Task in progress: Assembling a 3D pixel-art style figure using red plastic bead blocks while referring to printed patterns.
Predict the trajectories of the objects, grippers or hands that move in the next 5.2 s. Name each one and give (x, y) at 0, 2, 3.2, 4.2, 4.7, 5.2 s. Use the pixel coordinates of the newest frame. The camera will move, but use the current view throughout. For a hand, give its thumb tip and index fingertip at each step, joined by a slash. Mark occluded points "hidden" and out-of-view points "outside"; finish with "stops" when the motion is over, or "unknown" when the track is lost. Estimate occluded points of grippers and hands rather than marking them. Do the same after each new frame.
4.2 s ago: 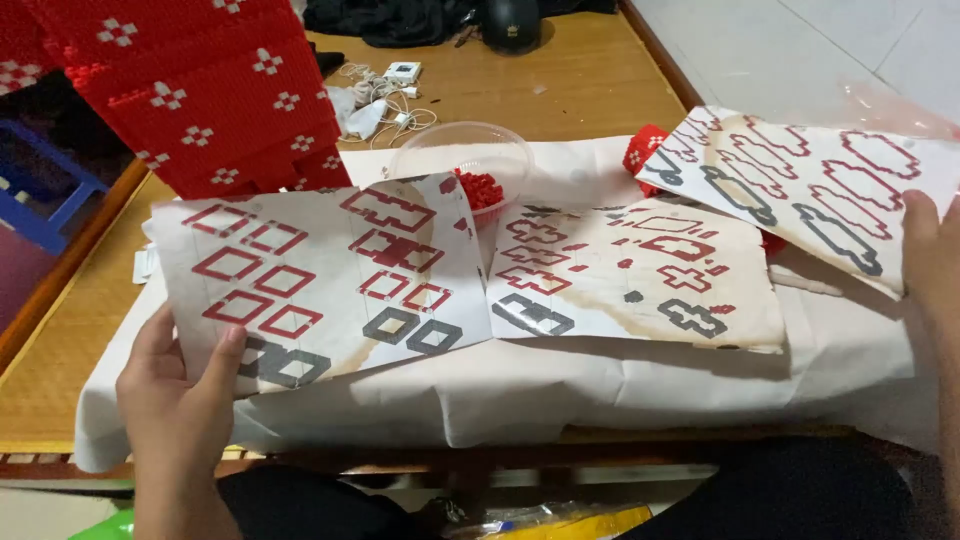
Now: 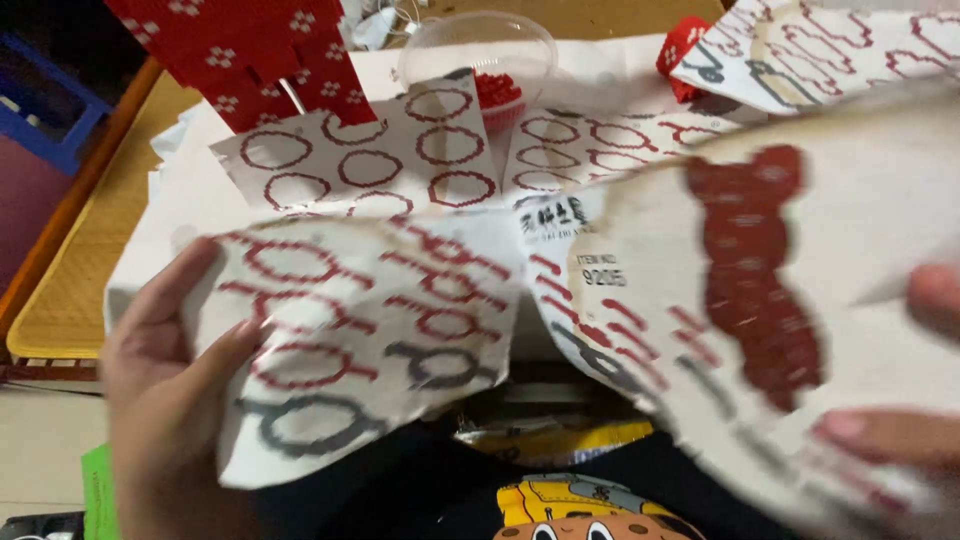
pattern sheet with cross and diamond diagrams: (555, 307) (623, 297) (593, 281) hidden hidden (753, 234)
pattern sheet with oval and rectangle diagrams: (473, 154) (473, 154) (473, 154) (499, 191) (451, 220) (331, 217)
left hand: (262, 332)/(208, 250) (527, 167)/(547, 173) (477, 292)/(460, 233) (547, 295)/(553, 229) (485, 297)/(493, 254) (499, 296)/(487, 222)

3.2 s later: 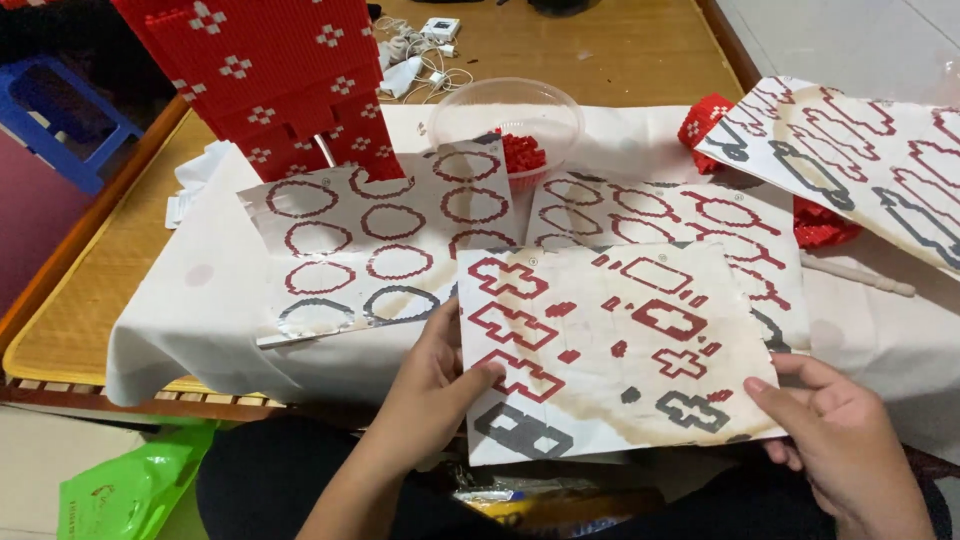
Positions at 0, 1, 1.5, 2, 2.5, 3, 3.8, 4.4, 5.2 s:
pattern sheet with cross and diamond diagrams: (615, 348) hidden hidden (777, 305) (649, 327) (675, 329) (45, 247) (259, 453) (497, 313)
pattern sheet with oval and rectangle diagrams: (502, 228) (524, 254) (475, 279) (359, 279) (359, 279) (359, 279) (359, 279) (442, 272) (621, 223)
left hand: (499, 359)/(483, 293) (569, 362)/(578, 296) (504, 360)/(516, 317) (527, 372)/(515, 289) (520, 360)/(528, 351) (512, 354)/(526, 324) outside (140, 467)/(159, 437) (396, 311)/(380, 267)

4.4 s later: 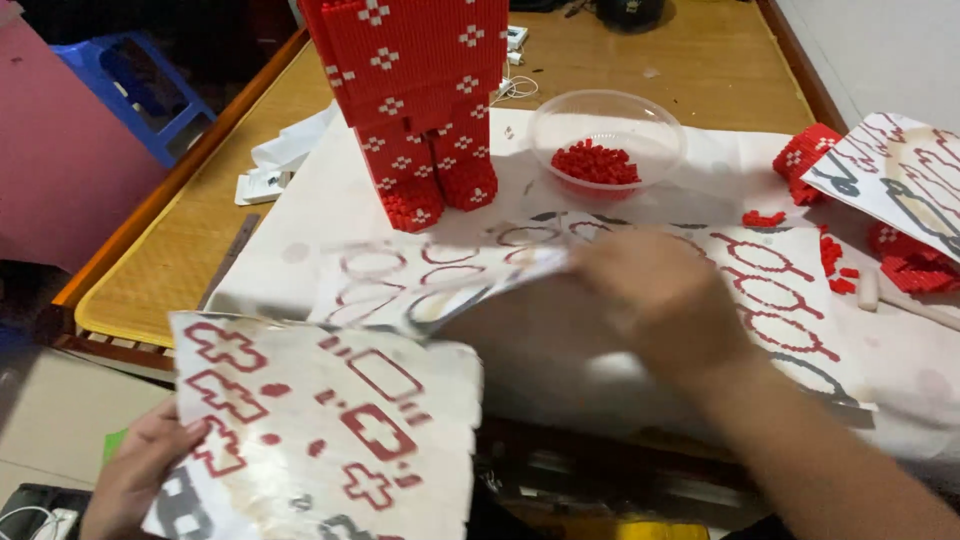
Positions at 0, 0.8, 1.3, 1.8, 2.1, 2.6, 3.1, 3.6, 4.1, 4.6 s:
pattern sheet with cross and diamond diagrams: (318, 432) (589, 324) (544, 243) (544, 243) (544, 243) (544, 243) (544, 243) (544, 243) (544, 243) hidden
pattern sheet with oval and rectangle diagrams: (555, 278) (757, 250) (926, 227) (766, 327) (732, 339) (710, 329) (774, 330) (834, 440) (787, 339) (617, 306)
left hand: (209, 430)/(226, 404) (486, 310)/(467, 266) (625, 376)/(604, 320) (498, 399)/(466, 325) (457, 387)/(425, 317) (645, 455)/(611, 347) (561, 350)/(572, 270) (736, 304)/(750, 298) (560, 321)/(598, 290) (482, 301)/(442, 255)

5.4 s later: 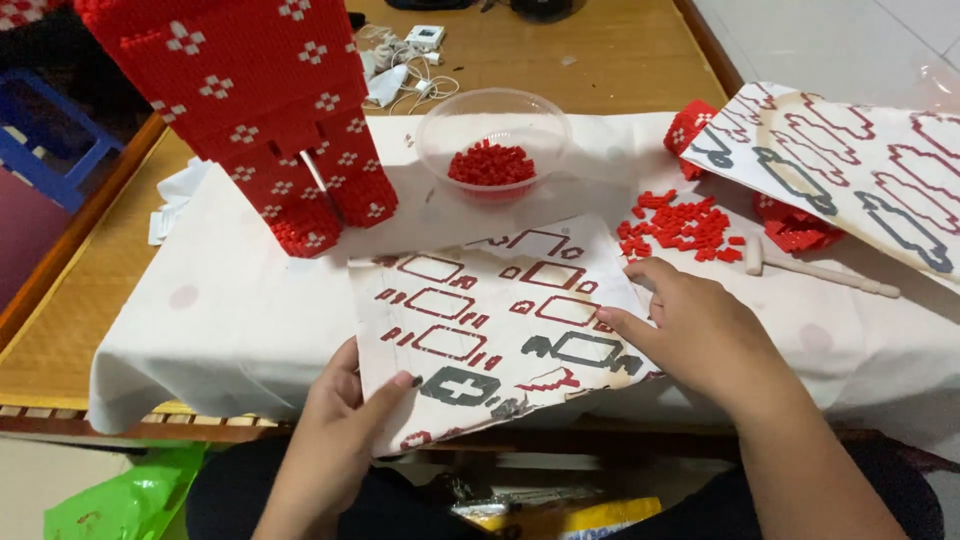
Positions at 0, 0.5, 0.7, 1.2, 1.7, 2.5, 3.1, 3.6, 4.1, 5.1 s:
pattern sheet with oval and rectangle diagrams: (502, 330) (496, 172) (477, 240) (445, 227) (453, 234) (470, 247) (477, 261) (488, 272) (502, 276) (720, 193)
folded pattern sheet with scalloped outline diagrams: (840, 168) (840, 168) (840, 168) (840, 168) (861, 175) (857, 170) (876, 167) (852, 161) (808, 149) (808, 149)
left hand: (404, 374)/(409, 329) (364, 294)/(341, 251) (394, 290)/(390, 268) (364, 285)/(366, 274) (365, 291)/(364, 300) (373, 292)/(384, 280) (379, 294)/(397, 275) (381, 284)/(400, 281) (379, 301)/(391, 276) (383, 309)/(371, 280)
right hand: (600, 316)/(629, 276) (651, 216)/(688, 170) (612, 254)/(634, 285) outside (941, 194)/outside (957, 207)/outside outside/(943, 201) unknown

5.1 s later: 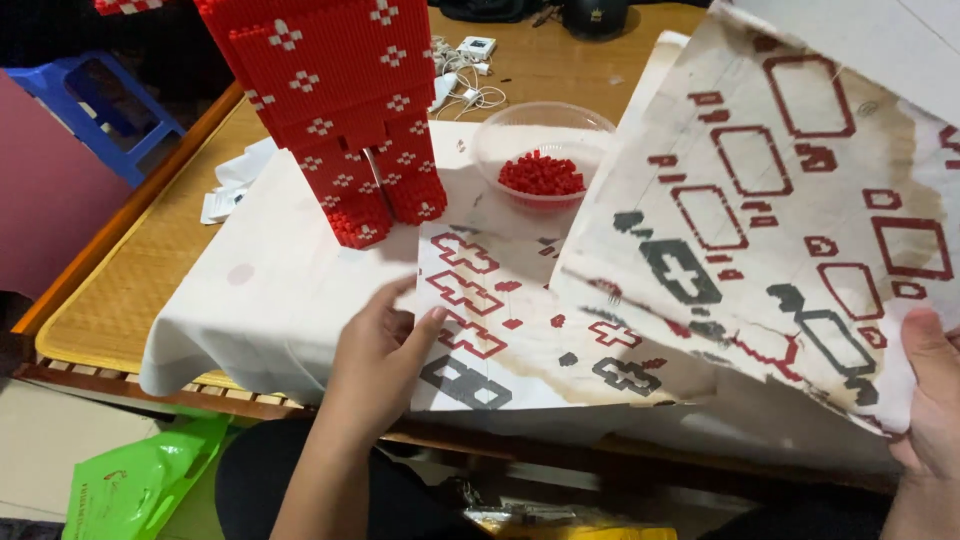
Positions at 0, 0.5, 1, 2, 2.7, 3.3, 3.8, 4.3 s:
pattern sheet with cross and diamond diagrams: (533, 330) (476, 396) stops
pattern sheet with oval and rectangle diagrams: (780, 225) (652, 283) (643, 294) (716, 303) (704, 299) (618, 329) (655, 314) (693, 280)
left hand: (436, 307)/(425, 278) (483, 304)/(509, 272) (462, 308)/(486, 291) (451, 308)/(479, 286) (456, 307)/(483, 289) (495, 335)/(482, 281) (461, 324)/(466, 285) (421, 309)/(446, 344)
right hand: (916, 306)/(884, 261) (801, 319)/(801, 306) (806, 322)/(810, 326) (849, 352)/(846, 334) (858, 353)/(815, 337) (735, 342)/(749, 340) (839, 398)/(800, 376) (952, 396)/(863, 406)

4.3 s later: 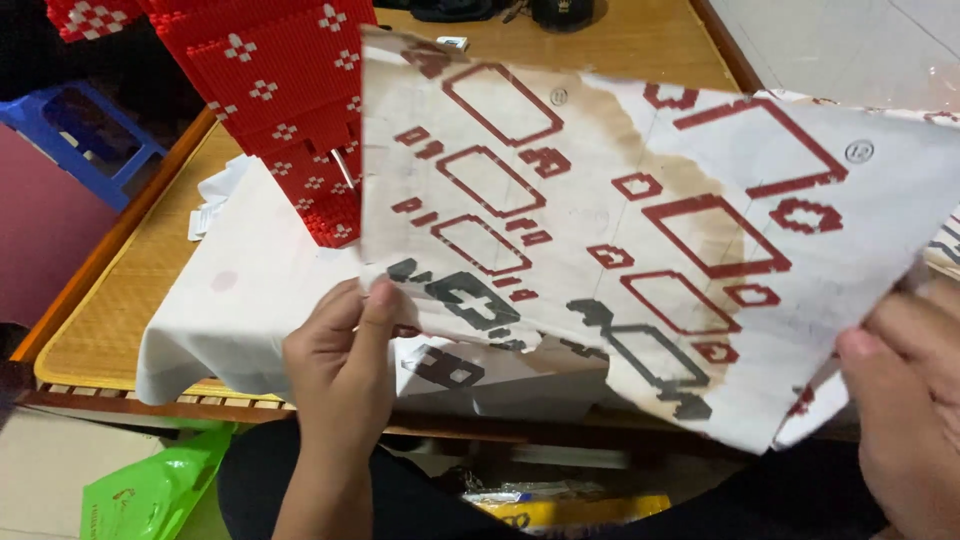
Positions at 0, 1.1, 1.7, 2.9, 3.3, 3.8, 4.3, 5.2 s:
pattern sheet with oval and rectangle diagrams: (630, 240) (487, 309) (492, 306) (500, 301) (488, 295) (493, 257) (506, 279) (478, 270)
left hand: (385, 289)/(413, 322) (236, 370)/(198, 350) (495, 263)/(476, 218) (498, 272)/(476, 214) (489, 242)/(467, 245) (461, 180)/(442, 201) (499, 315)/(451, 222) (269, 361)/(293, 314)
right hand: (861, 323)/(795, 344) (709, 362)/(715, 305) (743, 347)/(752, 300) (744, 330)/(764, 294) (732, 320)/(750, 284) (738, 291)/(787, 245) (758, 289)/(762, 278) (889, 298)/(871, 235)

